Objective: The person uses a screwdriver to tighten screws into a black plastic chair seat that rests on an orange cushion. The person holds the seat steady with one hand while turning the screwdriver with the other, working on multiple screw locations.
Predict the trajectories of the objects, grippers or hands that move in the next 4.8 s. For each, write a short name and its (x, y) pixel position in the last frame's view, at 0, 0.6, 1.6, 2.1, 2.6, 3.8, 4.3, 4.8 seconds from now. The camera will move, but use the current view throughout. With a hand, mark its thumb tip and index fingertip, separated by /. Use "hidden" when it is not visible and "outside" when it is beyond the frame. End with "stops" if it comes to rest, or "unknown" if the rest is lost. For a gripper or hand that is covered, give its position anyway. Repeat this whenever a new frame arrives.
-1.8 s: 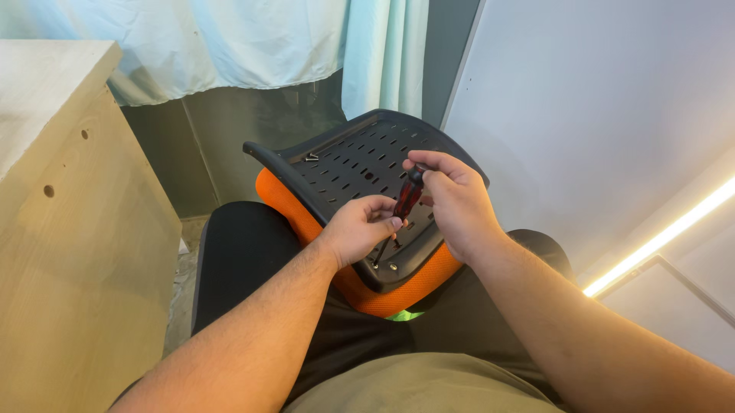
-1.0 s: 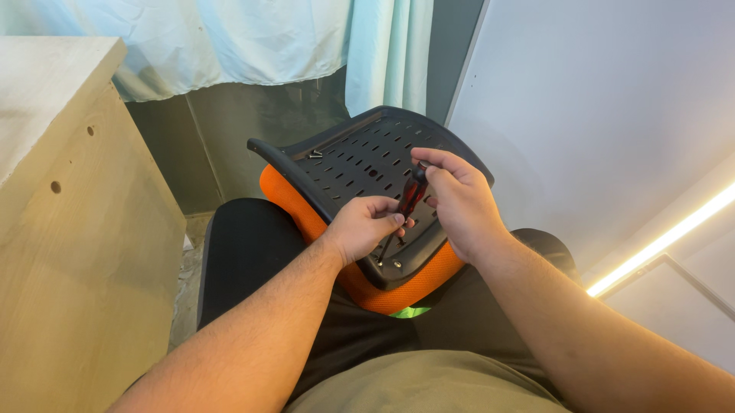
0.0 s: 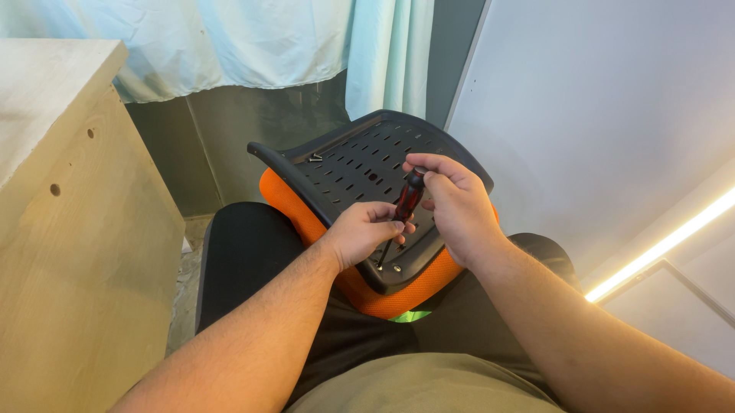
right hand: (430, 174)/(410, 162) (427, 174)/(406, 166) (421, 176)/(412, 162) (413, 178)/(401, 170) (418, 180)/(406, 167) (424, 178)/(411, 163) stops

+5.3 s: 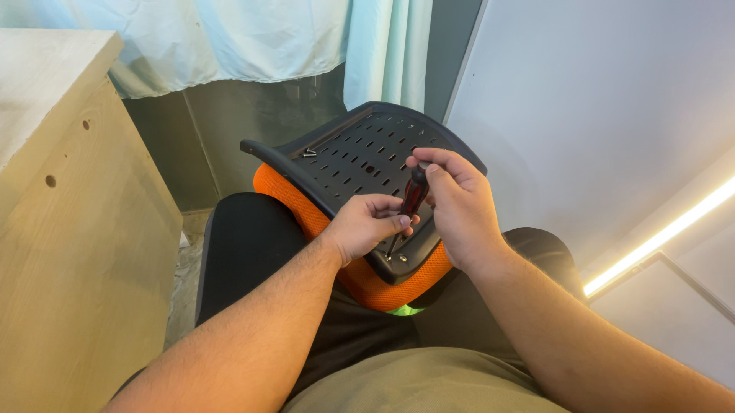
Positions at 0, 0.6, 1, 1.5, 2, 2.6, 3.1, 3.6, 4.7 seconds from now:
left hand: (409, 221)/(415, 214) (406, 223)/(410, 215) (405, 221)/(414, 217) (408, 223)/(416, 215) (406, 223)/(414, 215) (403, 220)/(412, 215) (404, 221)/(413, 213) (405, 219)/(410, 214) (392, 258)/(377, 255)
right hand: (433, 166)/(416, 156) (425, 165)/(414, 155) (435, 166)/(424, 150) (428, 166)/(418, 154) (422, 168)/(414, 153) (435, 169)/(424, 152) (432, 168)/(422, 150) (433, 167)/(428, 150) (416, 171)/(408, 151)

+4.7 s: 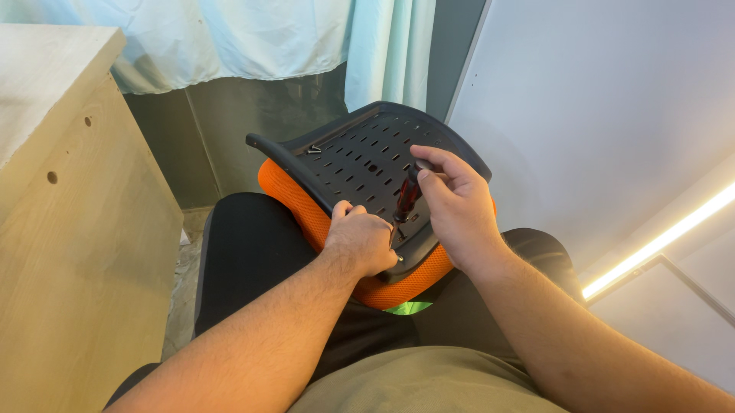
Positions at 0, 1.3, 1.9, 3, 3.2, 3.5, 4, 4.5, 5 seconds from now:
left hand: (394, 258)/(379, 255) (391, 267)/(378, 263) (372, 260)/(370, 262) (395, 261)/(387, 246) (392, 268)/(380, 264) (391, 267)/(381, 264) (398, 259)/(388, 252) (410, 250)/(405, 238) (421, 210)/(423, 203)
right hand: (420, 171)/(412, 151) (420, 172)/(420, 147) (414, 175)/(411, 150) (413, 174)/(409, 156) (419, 173)/(412, 148) (412, 179)/(408, 154) (426, 173)/(411, 156) (414, 172)/(407, 155) (431, 161)/(411, 149)

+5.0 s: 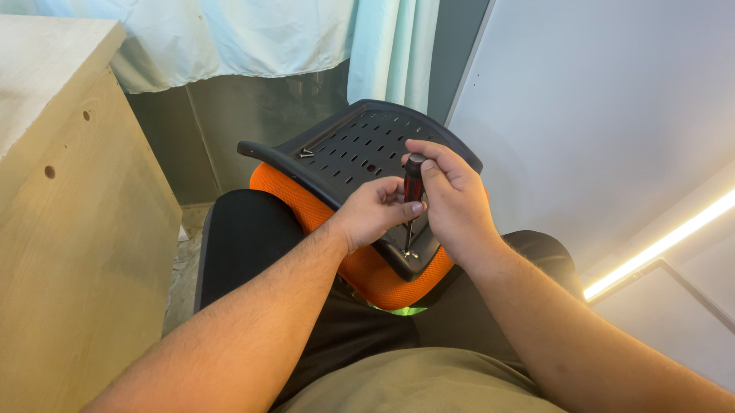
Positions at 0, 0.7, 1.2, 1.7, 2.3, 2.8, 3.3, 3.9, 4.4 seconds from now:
small silver screw: (408, 254) (387, 254) (388, 256) (386, 256) (386, 258) (389, 257) hidden hidden hidden
left hand: (420, 208)/(422, 201) (415, 217)/(415, 209) (410, 214)/(415, 206) (407, 218)/(405, 211) (407, 224)/(406, 211) (410, 219)/(406, 209) (379, 264)/(373, 262) (387, 260)/(377, 258) (389, 260)/(376, 258)
right hand: (430, 159)/(410, 146) (440, 164)/(430, 143) (438, 160)/(427, 139) (431, 163)/(422, 153) (424, 161)/(414, 146) (428, 162)/(419, 150) (420, 164)/(417, 139) (419, 163)/(415, 145) (420, 166)/(414, 148)

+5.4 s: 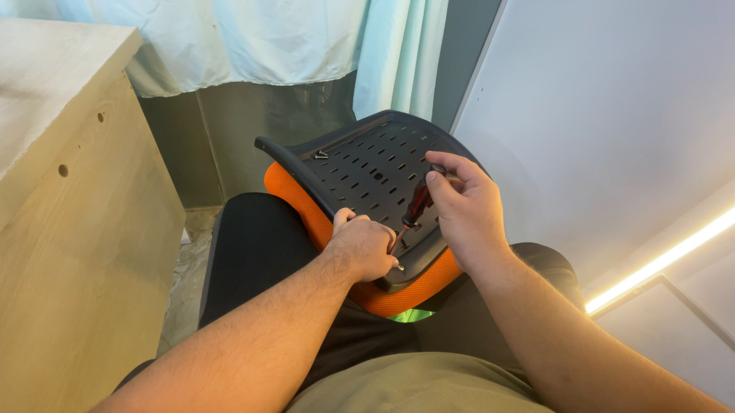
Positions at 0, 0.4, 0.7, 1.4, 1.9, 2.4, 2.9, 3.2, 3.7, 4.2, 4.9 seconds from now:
left hand: (397, 265)/(385, 264) (393, 267)/(379, 266) (388, 265)/(380, 265) (387, 267)/(384, 267) (386, 266)/(379, 268) (383, 265)/(383, 265) (391, 264)/(381, 263) (392, 262)/(375, 264) (381, 266)/(379, 269) (391, 277)/(380, 263) (384, 271)/(389, 267)

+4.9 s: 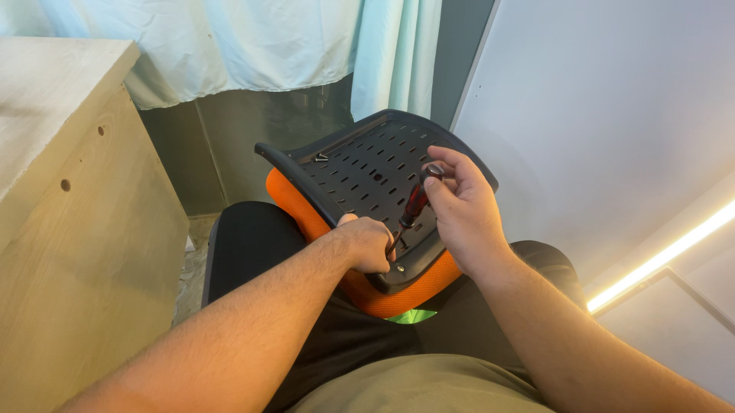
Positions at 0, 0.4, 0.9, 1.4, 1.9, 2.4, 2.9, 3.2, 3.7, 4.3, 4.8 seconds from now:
left hand: (385, 271)/(389, 267) (390, 270)/(381, 267) (413, 213)/(426, 210) (418, 220)/(422, 205) (421, 226)/(411, 212) (383, 256)/(384, 260) (392, 262)/(378, 259) (390, 261)/(379, 259) (382, 260)/(387, 262) (392, 263)/(380, 261) (399, 270)/(382, 267)
right hand: (428, 176)/(427, 150) (432, 176)/(422, 150) (439, 167)/(428, 150) (446, 161)/(434, 147) (432, 166)/(428, 147) (426, 180)/(422, 151) (422, 176)/(419, 154) (423, 172)/(418, 149) (428, 172)/(422, 147) (422, 175)/(423, 146) (423, 175)/(420, 150)

